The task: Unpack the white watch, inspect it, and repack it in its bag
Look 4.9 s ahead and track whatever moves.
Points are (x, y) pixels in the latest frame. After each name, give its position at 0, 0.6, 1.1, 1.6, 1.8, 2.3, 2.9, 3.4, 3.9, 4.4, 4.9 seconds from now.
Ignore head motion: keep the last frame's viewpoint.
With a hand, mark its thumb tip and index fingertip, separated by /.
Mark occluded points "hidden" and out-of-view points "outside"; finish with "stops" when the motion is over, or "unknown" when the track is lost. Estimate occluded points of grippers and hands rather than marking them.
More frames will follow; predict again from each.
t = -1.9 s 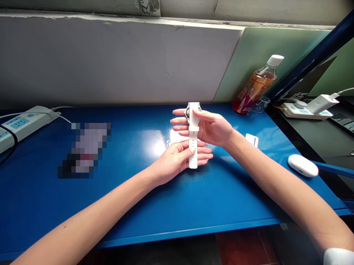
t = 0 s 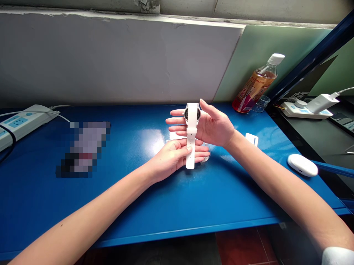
white wristwatch: (192, 127) (197, 118) (202, 110) (189, 125) (192, 131) (196, 135) (193, 134) (192, 129) (192, 135) (202, 138) (204, 138)
clear plastic bag with white leaflet and tag: (175, 137) (175, 137) (175, 137) (175, 137) (175, 137) (175, 137) (175, 137) (175, 137) (175, 137) (175, 137) (185, 144)
left hand: (198, 147)/(204, 144) (194, 135)/(204, 144) (188, 128)/(198, 132) (199, 138)/(199, 135) (201, 140)/(205, 144) (204, 146)/(208, 150) (200, 144)/(204, 151) (197, 138)/(200, 144) (184, 142)/(189, 135) (195, 161)/(193, 134) (186, 159)/(187, 139)
right hand: (198, 97)/(173, 114) (205, 91)/(187, 100) (211, 82)/(193, 89) (186, 110)/(175, 118) (188, 116)/(177, 115) (195, 98)/(175, 109) (195, 94)/(170, 116) (198, 89)/(172, 107) (201, 134)/(195, 130) (210, 137)/(205, 134) (216, 134)/(212, 135)

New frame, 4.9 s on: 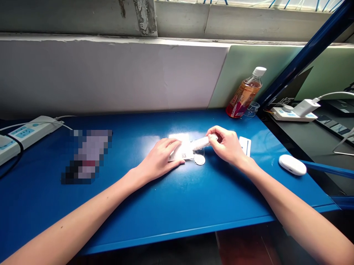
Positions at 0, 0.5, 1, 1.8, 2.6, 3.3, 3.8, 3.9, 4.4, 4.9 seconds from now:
white wristwatch: (200, 143) (197, 146) (194, 148) (196, 148) hidden hidden hidden hidden hidden hidden
right hand: (211, 138)/(208, 139) (202, 144)/(202, 141) (200, 148)/(195, 143) (205, 148)/(195, 139) (200, 147)/(196, 147) (196, 156)/(191, 155) (194, 160)/(187, 151) (193, 161)/(187, 150) (189, 164)/(187, 156) (195, 156)/(189, 142)

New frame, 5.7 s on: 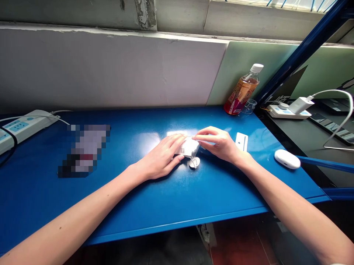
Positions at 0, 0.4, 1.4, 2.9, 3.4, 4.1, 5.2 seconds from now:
left hand: (183, 157)/(189, 139) (178, 150)/(185, 140) (187, 166)/(187, 136) (180, 167)/(180, 134) stops
right hand: (198, 141)/(192, 140) (200, 140)/(198, 138) (198, 138)/(194, 134) (193, 163)/(190, 133) stops

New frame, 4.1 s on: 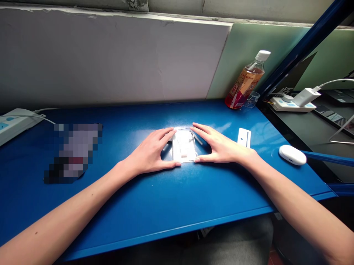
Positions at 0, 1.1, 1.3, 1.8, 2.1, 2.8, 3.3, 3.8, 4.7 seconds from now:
left hand: (181, 166)/(177, 131) (181, 165)/(178, 132) (180, 165)/(179, 131) (134, 163)/(132, 133) (68, 172)/(48, 143) (74, 175)/(54, 150) (120, 165)/(121, 144) (186, 162)/(181, 135) (179, 152)/(178, 139)
right hand: (196, 164)/(190, 128) (195, 163)/(188, 127) (195, 163)/(188, 130) (195, 163)/(188, 130) (195, 162)/(188, 130) (195, 162)/(189, 131) (195, 162)/(190, 130) (195, 147)/(192, 141) (195, 156)/(187, 139)

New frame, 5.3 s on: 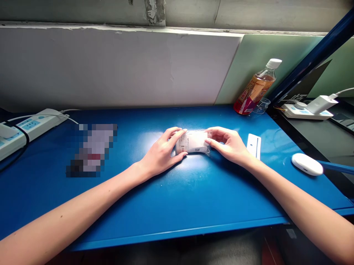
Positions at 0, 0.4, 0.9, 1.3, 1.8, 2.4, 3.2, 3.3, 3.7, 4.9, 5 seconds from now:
left hand: (185, 152)/(189, 132) (188, 157)/(187, 136) stops
right hand: (204, 141)/(203, 135) (202, 155)/(199, 137) (202, 159)/(199, 134) (203, 159)/(199, 134) (203, 158)/(200, 134) (204, 151)/(201, 134) (210, 146)/(199, 140) (210, 146)/(199, 139) (210, 146)/(199, 137) (208, 144)/(204, 141) (209, 143)/(203, 141)

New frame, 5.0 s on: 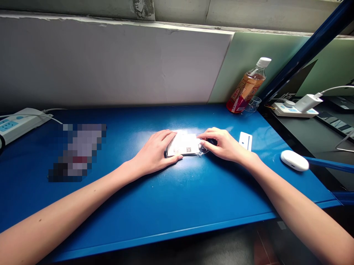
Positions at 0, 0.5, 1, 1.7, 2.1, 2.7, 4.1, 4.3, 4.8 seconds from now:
white wristwatch: hidden hidden hidden (203, 141) (204, 142) (205, 141) (203, 134) (203, 134) (216, 133)
left hand: (182, 158)/(179, 135) (183, 157)/(179, 136) (183, 157)/(179, 137) (183, 158)/(179, 136) (183, 159)/(178, 137) (183, 158)/(179, 138) (174, 146)/(171, 139) (187, 150)/(190, 137) (207, 144)/(206, 152)
right hand: (201, 142)/(196, 141) (200, 147)/(196, 141) (199, 145)/(197, 142) (199, 150)/(195, 133) (200, 147)/(197, 138) (201, 151)/(198, 140) (202, 137)/(201, 132) (204, 137)/(201, 132) (206, 136)/(207, 137)

